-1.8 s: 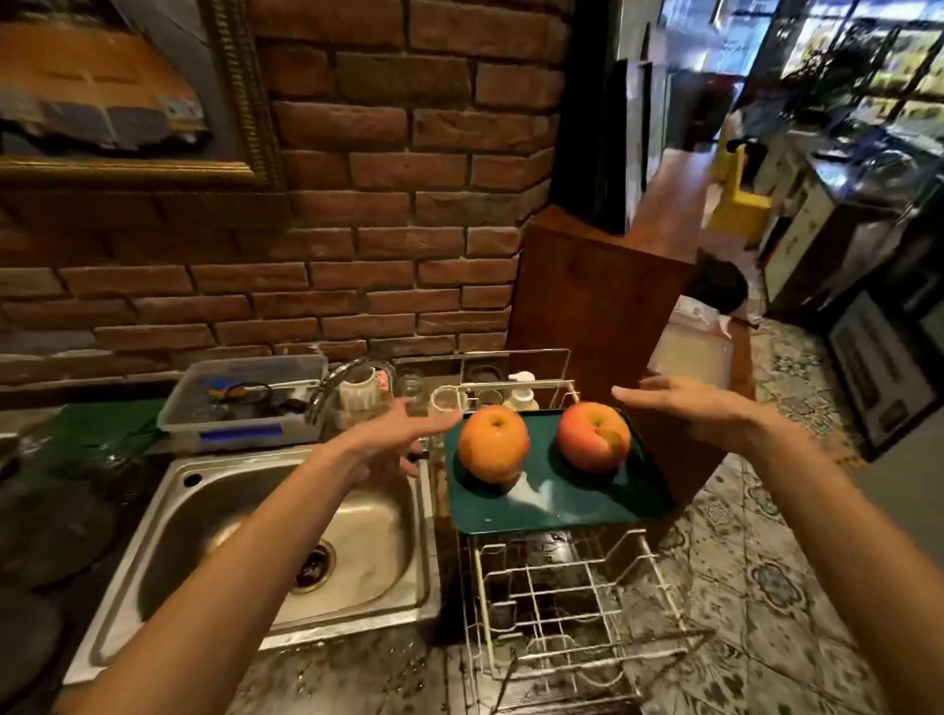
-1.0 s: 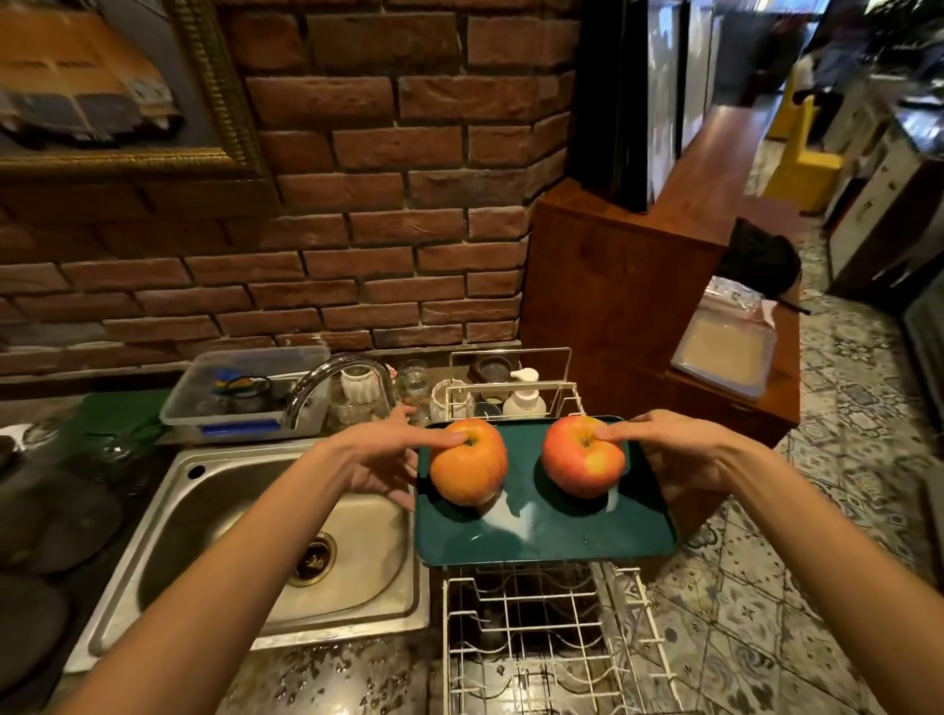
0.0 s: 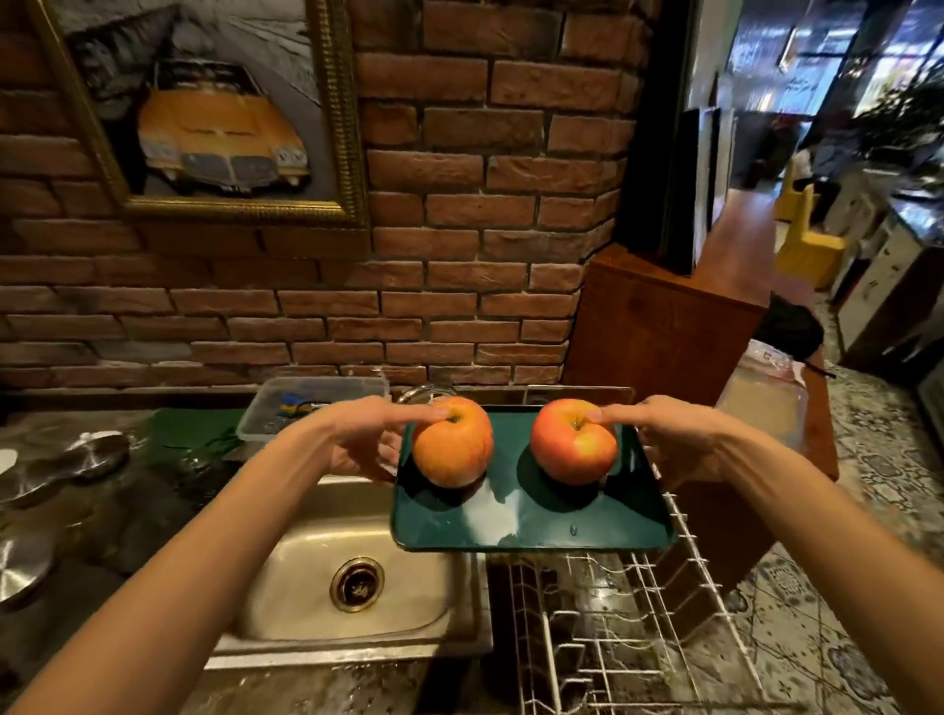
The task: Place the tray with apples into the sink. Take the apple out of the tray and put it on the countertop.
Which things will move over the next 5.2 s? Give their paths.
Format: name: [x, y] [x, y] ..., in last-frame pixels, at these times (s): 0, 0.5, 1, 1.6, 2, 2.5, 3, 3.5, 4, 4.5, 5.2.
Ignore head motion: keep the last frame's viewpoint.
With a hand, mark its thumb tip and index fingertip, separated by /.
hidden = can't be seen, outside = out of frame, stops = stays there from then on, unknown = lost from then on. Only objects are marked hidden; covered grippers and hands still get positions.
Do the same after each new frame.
dark green rectangular tray: [528, 482] [346, 546] [328, 581] [352, 557] [359, 583] stops
orange-red apple: [451, 442] [259, 511] [264, 558] [307, 540] [316, 564] [317, 565] [318, 563] [312, 557] [279, 539] [180, 578] outside
red and yellow apple: [574, 441] [405, 508] [369, 556] [381, 542] [387, 573] [388, 575] [385, 572] [384, 571] [387, 545] [349, 544] [211, 691]
left hand: [448, 418]/[428, 432] [260, 495]/[219, 514] [259, 543]/[251, 556] [299, 533]/[295, 530] [313, 561]/[310, 552] [313, 549]/[300, 558] [315, 594]/[319, 545] [315, 581]/[318, 542] [283, 565]/[282, 528] [190, 613]/[189, 555] outside
right hand: [582, 424]/[604, 413] [388, 494]/[450, 478] [371, 543]/[394, 532] [371, 522]/[411, 516] [380, 559]/[404, 551] [384, 559]/[408, 545] [369, 592]/[382, 537] [361, 582]/[379, 542] [361, 560]/[381, 521] [313, 573]/[339, 519] outside/[187, 654]

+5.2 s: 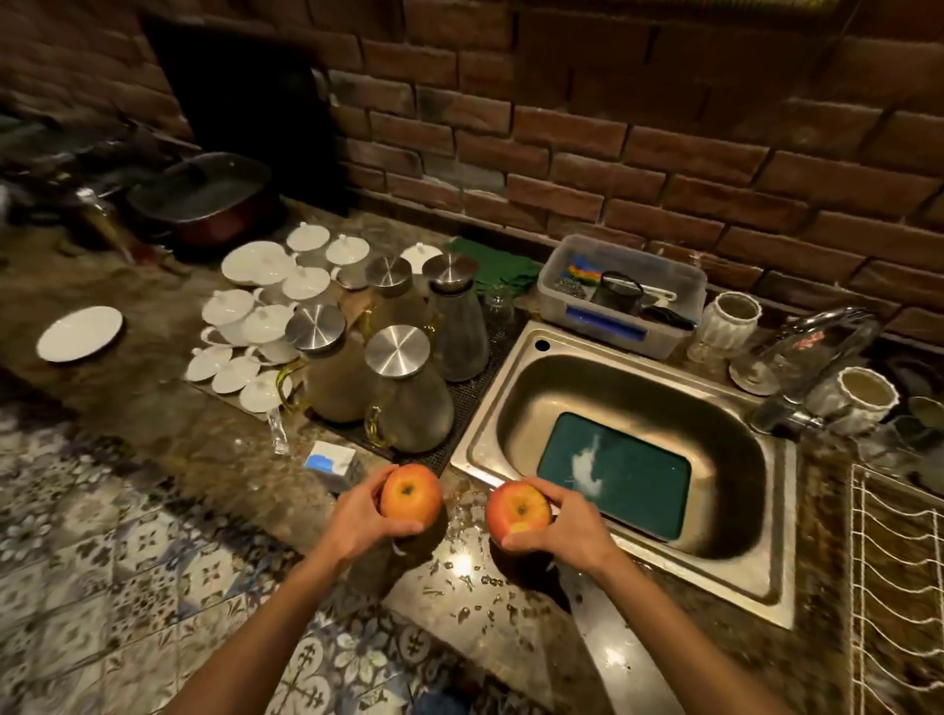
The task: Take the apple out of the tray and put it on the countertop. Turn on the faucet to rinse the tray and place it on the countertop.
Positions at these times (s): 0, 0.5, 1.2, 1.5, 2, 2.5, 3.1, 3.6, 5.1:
red and yellow apple: [518, 515] [485, 526] [476, 526] [477, 527] [470, 527] stops
left hand: [425, 536]/[397, 470] [404, 537]/[388, 471] [403, 530]/[382, 465] [394, 502]/[383, 465] [466, 415]/[463, 414] [563, 410]/[566, 408] [548, 431]/[549, 429] [551, 440]/[548, 437] [547, 448]/[549, 454]
right hand: [501, 550]/[516, 481] [456, 555]/[482, 495] [453, 555]/[477, 495] [472, 532]/[498, 479] [567, 439]/[589, 407] [684, 450]/[701, 433] [695, 479]/[703, 472] [816, 423]/[827, 432] [725, 476]/[716, 473]

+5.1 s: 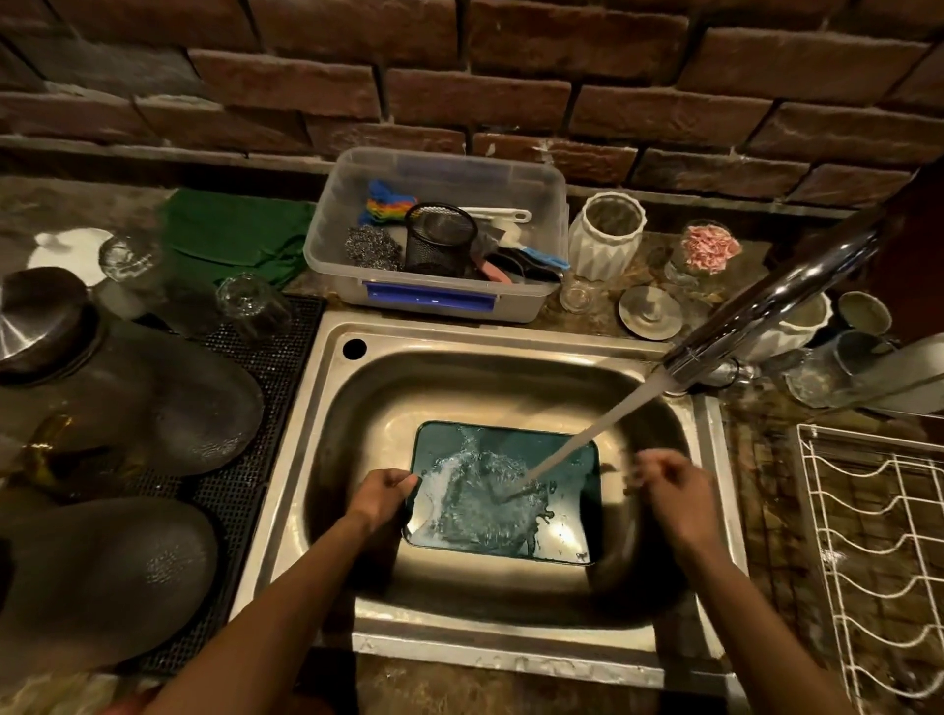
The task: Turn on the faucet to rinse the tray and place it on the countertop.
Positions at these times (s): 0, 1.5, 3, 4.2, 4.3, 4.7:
dark green rectangular tray: [503, 492] [524, 490] [520, 510] [518, 495] [510, 494] [517, 469]
left hand: [410, 485]/[412, 498] [396, 494]/[399, 494] [383, 492]/[387, 496] [391, 455]/[395, 465] [393, 440]/[400, 448] [393, 446]/[411, 436]
right hand: [641, 471]/[629, 468] [646, 491]/[635, 491] [655, 523]/[646, 518] [649, 524]/[643, 527] [638, 534]/[630, 538] [645, 506]/[632, 496]

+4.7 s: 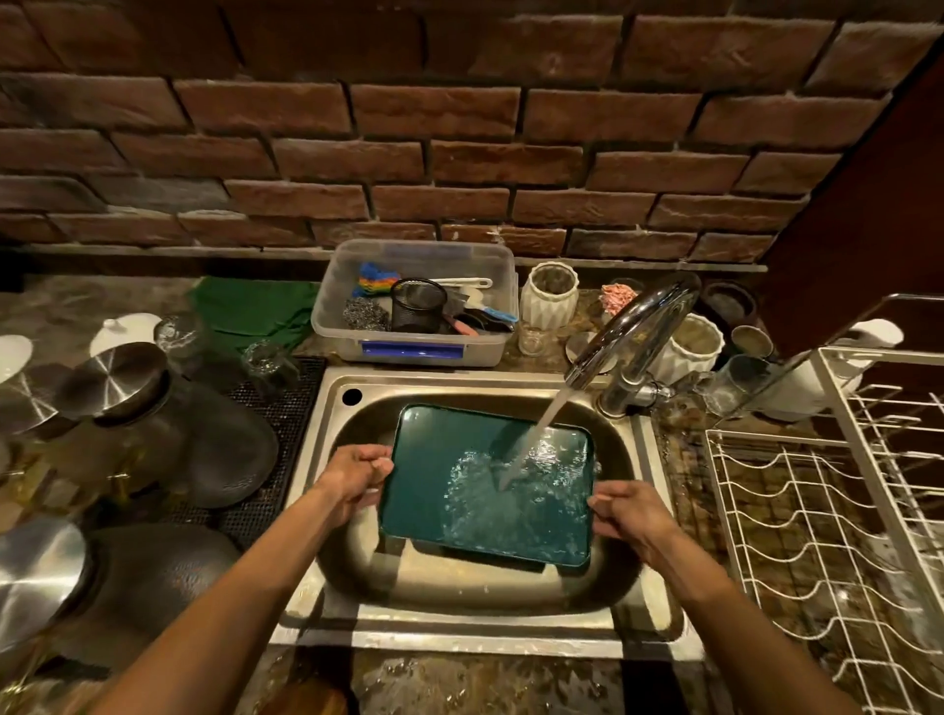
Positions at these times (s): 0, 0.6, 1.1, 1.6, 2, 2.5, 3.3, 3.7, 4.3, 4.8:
dark green rectangular tray: [488, 485] [490, 516] [483, 497] [491, 523] [486, 538] [486, 556] [507, 561] [538, 616] outside outside
left hand: [386, 472]/[401, 464] [386, 498]/[394, 500] [373, 485]/[393, 476] [386, 508]/[394, 507] [372, 527]/[369, 528] [375, 542]/[374, 552] [377, 560]/[379, 574] [394, 633]/[395, 641] outside outside
right hand: [595, 508]/[585, 502] [600, 524]/[594, 523] [584, 519]/[573, 517] [594, 522]/[584, 531] [588, 534]/[578, 544] [588, 559]/[581, 574] [632, 569]/[620, 584] [690, 661]/[668, 645] outside outside

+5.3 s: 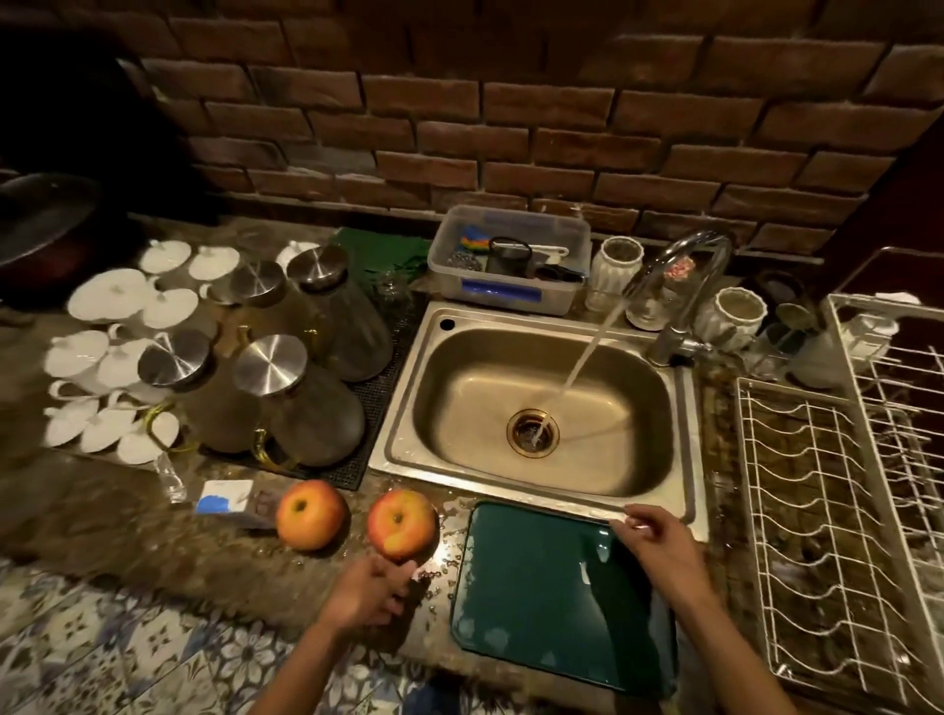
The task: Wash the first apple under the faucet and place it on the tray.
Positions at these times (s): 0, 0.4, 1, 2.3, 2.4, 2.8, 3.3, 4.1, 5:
red and yellow apple: [403, 523] [406, 525] [412, 512] [564, 410] [565, 410] [560, 409] [551, 415] [557, 427] [554, 427]
left hand: [409, 568]/[398, 587] [389, 531]/[375, 515] [400, 505]/[388, 481] [573, 377]/[566, 369] [574, 376]/[571, 370] [564, 382]/[565, 365] [566, 392]/[551, 380] [573, 395]/[559, 375] [575, 389]/[559, 378]
right hand: [607, 529]/[613, 516] [421, 495]/[429, 472] [406, 489]/[403, 467] [578, 386]/[575, 372] [577, 387]/[574, 373] [576, 382]/[566, 371] [566, 387]/[567, 376] [579, 391]/[565, 387] [578, 389]/[564, 387]

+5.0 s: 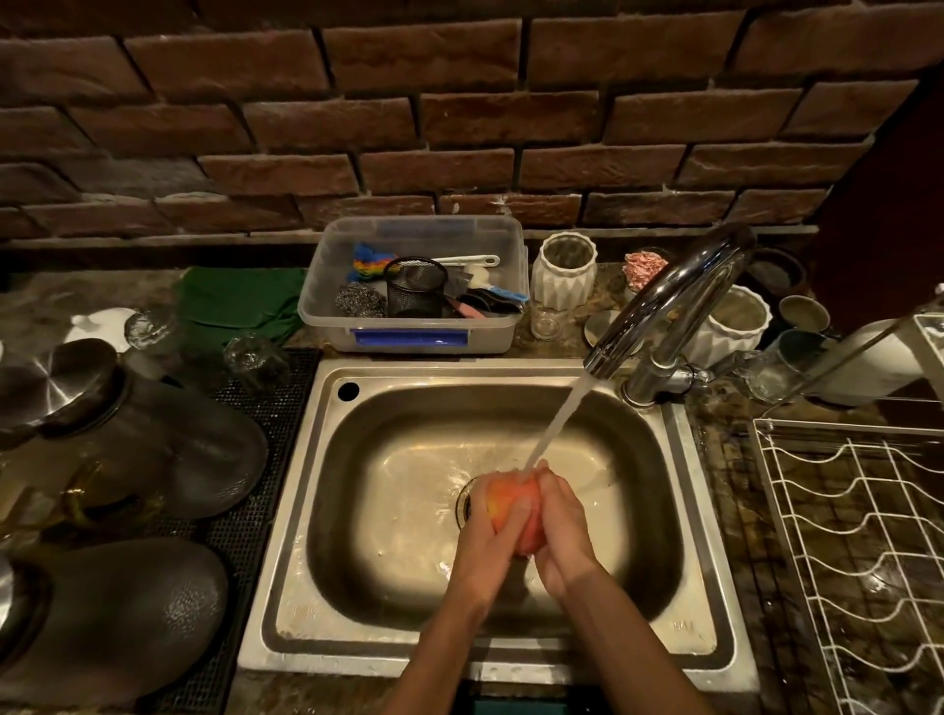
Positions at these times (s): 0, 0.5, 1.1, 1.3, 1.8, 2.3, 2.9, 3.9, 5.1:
red and yellow apple: [515, 512] [517, 500] [510, 500] [513, 505] [530, 517] [532, 515] [521, 485] [519, 479] [526, 484]
left hand: [533, 492]/[508, 463] [496, 461]/[527, 491] [513, 479]/[490, 455] [513, 469]/[511, 452] [513, 467]/[532, 470] [531, 473]/[536, 472] [499, 446]/[516, 448] [533, 461]/[518, 436] [532, 476]/[522, 441]
right hand: [538, 471]/[517, 467] [518, 478]/[520, 449] [534, 464]/[515, 464] [529, 469]/[514, 470] [529, 495]/[528, 468] [546, 479]/[537, 473] [531, 446]/[521, 432] [528, 443]/[515, 446] [553, 458]/[543, 452]

